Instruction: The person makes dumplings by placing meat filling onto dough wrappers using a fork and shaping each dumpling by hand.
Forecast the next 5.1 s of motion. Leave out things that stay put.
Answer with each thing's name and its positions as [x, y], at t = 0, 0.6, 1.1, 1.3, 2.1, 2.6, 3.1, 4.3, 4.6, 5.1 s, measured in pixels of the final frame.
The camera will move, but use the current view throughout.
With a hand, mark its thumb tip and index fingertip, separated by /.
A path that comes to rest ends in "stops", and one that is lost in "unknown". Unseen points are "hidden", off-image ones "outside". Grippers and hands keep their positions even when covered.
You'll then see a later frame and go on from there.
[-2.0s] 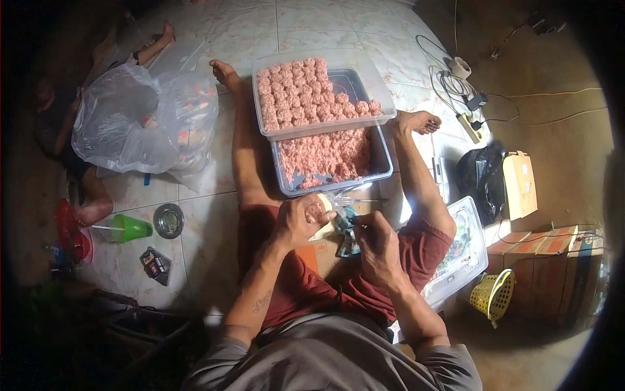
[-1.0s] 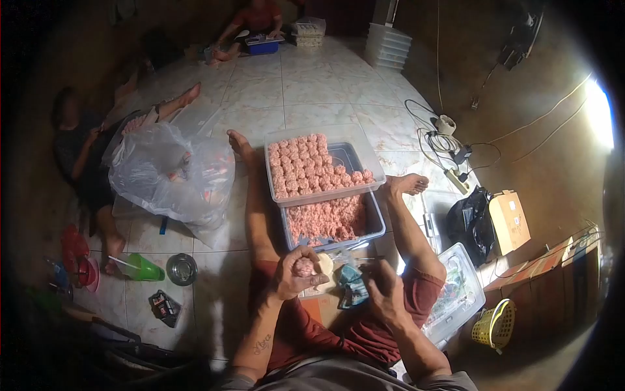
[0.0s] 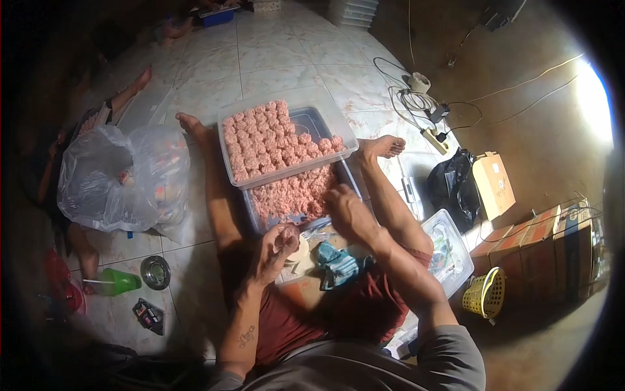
metal fork: [328, 226] [330, 199] [330, 199] [330, 199] hidden hidden hidden [333, 199] [338, 198] [346, 198]
blue striped cloth: [337, 265] [337, 265] [337, 265] [337, 265] [329, 188] [344, 244] [342, 243] [333, 266] stops
pink meat dumpling: [285, 238] [316, 121] [304, 138] [304, 138] hidden hidden hidden hidden hidden hidden
left hand: [299, 240]/[298, 229] [210, 238]/[237, 244] [209, 232]/[236, 235] [213, 234]/[246, 232] [331, 238]/[326, 212] [338, 228]/[335, 176] [340, 234]/[317, 187] [305, 258]/[303, 257] [318, 255]/[312, 250] [282, 263]/[276, 260]
right hand: [329, 209]/[325, 198] [315, 115]/[313, 114] [346, 134]/[350, 139] [347, 240]/[339, 221] [334, 180]/[337, 163] [356, 245]/[341, 242] [341, 234]/[346, 224] [341, 190]/[341, 190] [339, 184]/[338, 181] [355, 209]/[356, 198]

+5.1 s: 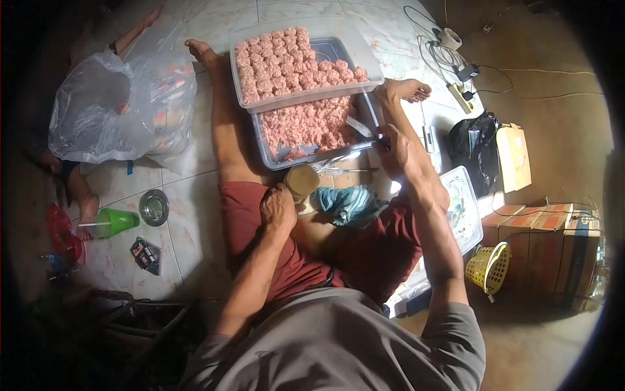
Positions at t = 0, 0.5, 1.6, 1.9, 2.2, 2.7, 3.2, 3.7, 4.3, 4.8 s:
metal fork: [365, 132] [333, 202] [315, 212] [322, 207] [364, 137] [351, 118] [352, 122] [361, 125] [358, 128] [317, 148]
dumpling wrapper with meat filling: [302, 203] [314, 197] [218, 227] [261, 219] [306, 213] [314, 207] [312, 217] [315, 209] [285, 186] [282, 143]
left hand: [289, 196]/[282, 193] [309, 212]/[305, 206] [198, 219]/[211, 204] [276, 219]/[279, 216] [311, 214]/[302, 210] [322, 220]/[316, 215] [317, 213]/[311, 209] [310, 198]/[319, 196] [269, 174]/[285, 170] [243, 135]/[283, 120]
right hand: [376, 144]/[378, 132] [351, 207]/[347, 197] [327, 220]/[326, 213] [350, 218]/[345, 207] [383, 152]/[381, 141] [354, 115]/[355, 114] [353, 120]/[354, 120] [371, 124]/[369, 119] [365, 134]/[365, 130] [330, 154]/[331, 151]

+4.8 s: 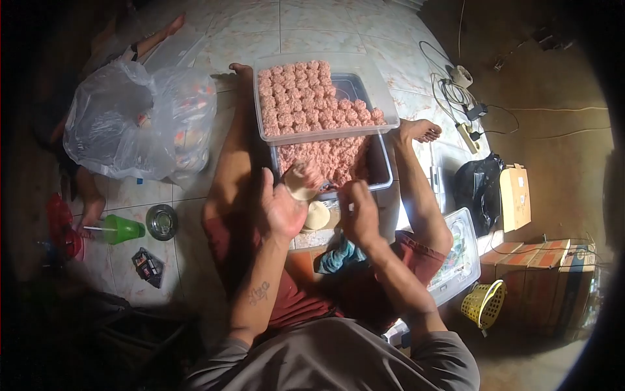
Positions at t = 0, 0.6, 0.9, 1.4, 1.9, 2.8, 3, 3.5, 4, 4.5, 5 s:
metal fork: [331, 187] [342, 211] [339, 204] [334, 202] [352, 200] [345, 213] [339, 204] [389, 160] [340, 194] [329, 205] [316, 178]
dumpling wrapper with meat filling: [301, 182] [292, 198] [315, 205] [312, 204] [311, 190] [307, 199] [316, 204] [304, 201] [304, 198] [304, 205] [292, 230]
left hand: [264, 170]/[304, 160] [263, 178]/[293, 172] [284, 176]/[322, 182] [285, 179]/[319, 182] [277, 174]/[316, 169] [292, 179]/[318, 176] [314, 191]/[325, 182] [295, 184]/[315, 183] [284, 181]/[313, 175] [284, 184]/[319, 180] [271, 210]/[293, 214]
right hand: [344, 196]/[345, 193] [360, 227]/[356, 217] [358, 216]/[349, 207] [356, 218]/[345, 209] [369, 219]/[364, 208] [361, 225]/[362, 221] [357, 221]/[358, 218] [381, 185]/[384, 182] [356, 209]/[357, 205] [349, 217]/[348, 212] [334, 185]/[333, 177]

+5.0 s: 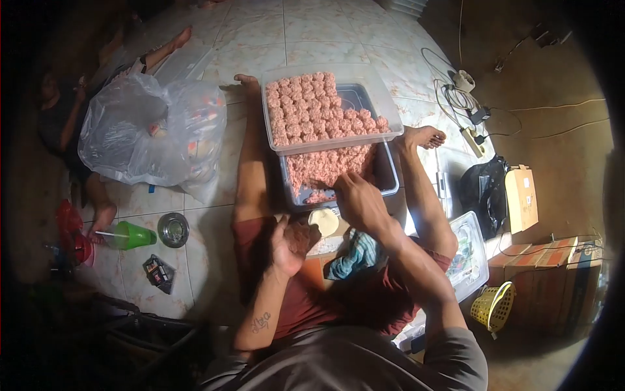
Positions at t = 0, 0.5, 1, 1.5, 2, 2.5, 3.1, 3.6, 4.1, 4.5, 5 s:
metal fork: [324, 186] [324, 198] [343, 217] [354, 222] [346, 183] [369, 202] [360, 223] [356, 231] [361, 232] [353, 224] [347, 219]
dumpling wrapper with meat filling: [302, 237] [303, 235] [319, 226] [315, 225] [316, 220] [312, 194] [308, 207] [316, 213] [306, 224] [318, 200] [314, 201]
left hand: [281, 217]/[302, 221] [282, 212]/[313, 213] [295, 198]/[333, 200] [299, 204]/[321, 202] [323, 222]/[328, 214] [339, 208]/[322, 197] [334, 218]/[322, 199] [343, 225]/[327, 207] [335, 245]/[320, 207] [353, 219]/[330, 197] [335, 209]/[324, 193]
right hand: [341, 192]/[340, 184] [339, 198]/[338, 196] [365, 227]/[353, 210] [352, 229]/[352, 223] [356, 198]/[352, 193] [373, 214]/[367, 212] [358, 235]/[351, 234] [349, 245]/[343, 244] [362, 245]/[351, 242] [365, 238]/[363, 228] [373, 233]/[365, 223]

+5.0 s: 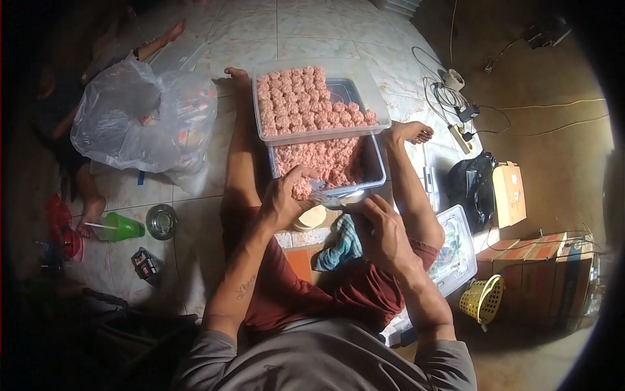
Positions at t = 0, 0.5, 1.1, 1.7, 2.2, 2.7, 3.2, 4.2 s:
metal fork: [334, 204] [345, 203] [358, 204] [349, 198] [350, 187] [356, 180] [335, 194] [335, 201]
dumpling wrapper with meat filling: [302, 189] [292, 198] [307, 191] [302, 192] [319, 179] [314, 177] [307, 183] [316, 190]
left hand: [322, 196]/[311, 181] [318, 215]/[307, 194] [333, 204]/[327, 185] [323, 210]/[315, 195] [339, 189]/[329, 173] [331, 188]/[321, 171] [323, 197]/[319, 181] [331, 204]/[324, 191]
right hand: [360, 219]/[352, 209] [349, 217]/[348, 220] [377, 215]/[375, 207] [350, 215]/[349, 220] [373, 201]/[368, 191] [375, 203]/[375, 195] [352, 210]/[350, 202] [355, 215]/[350, 210]

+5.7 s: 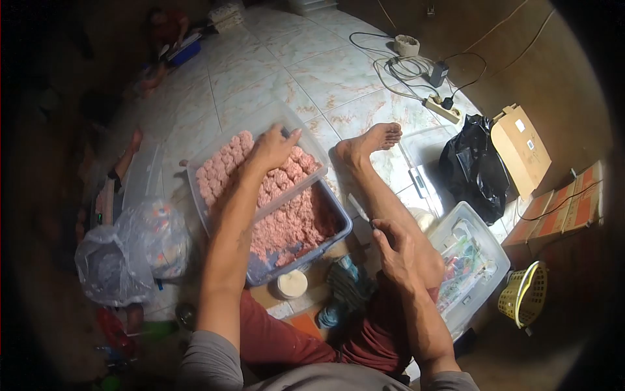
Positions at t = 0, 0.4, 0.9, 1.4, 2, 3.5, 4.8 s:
metal fork: [361, 211] [325, 225] [316, 202] [294, 231] [295, 227] [297, 263] [263, 196]
dumpling wrapper with meat filling: [290, 143] [264, 179] hidden hidden hidden hidden hidden
round dough wrapper: hidden hidden hidden [294, 289] [272, 298] [249, 300] [286, 309]
left hand: [295, 131]/[284, 130] [293, 302]/[290, 293] [288, 295]/[288, 293] [290, 291]/[288, 287] [265, 293]/[264, 282] [211, 287]/[244, 261] [254, 296]/[290, 290]
right hand: [376, 231]/[375, 225] [349, 231]/[342, 222] [320, 197]/[320, 194] [317, 221]/[319, 215] [301, 222]/[305, 217] [312, 282]/[314, 278] [280, 201]/[279, 194]

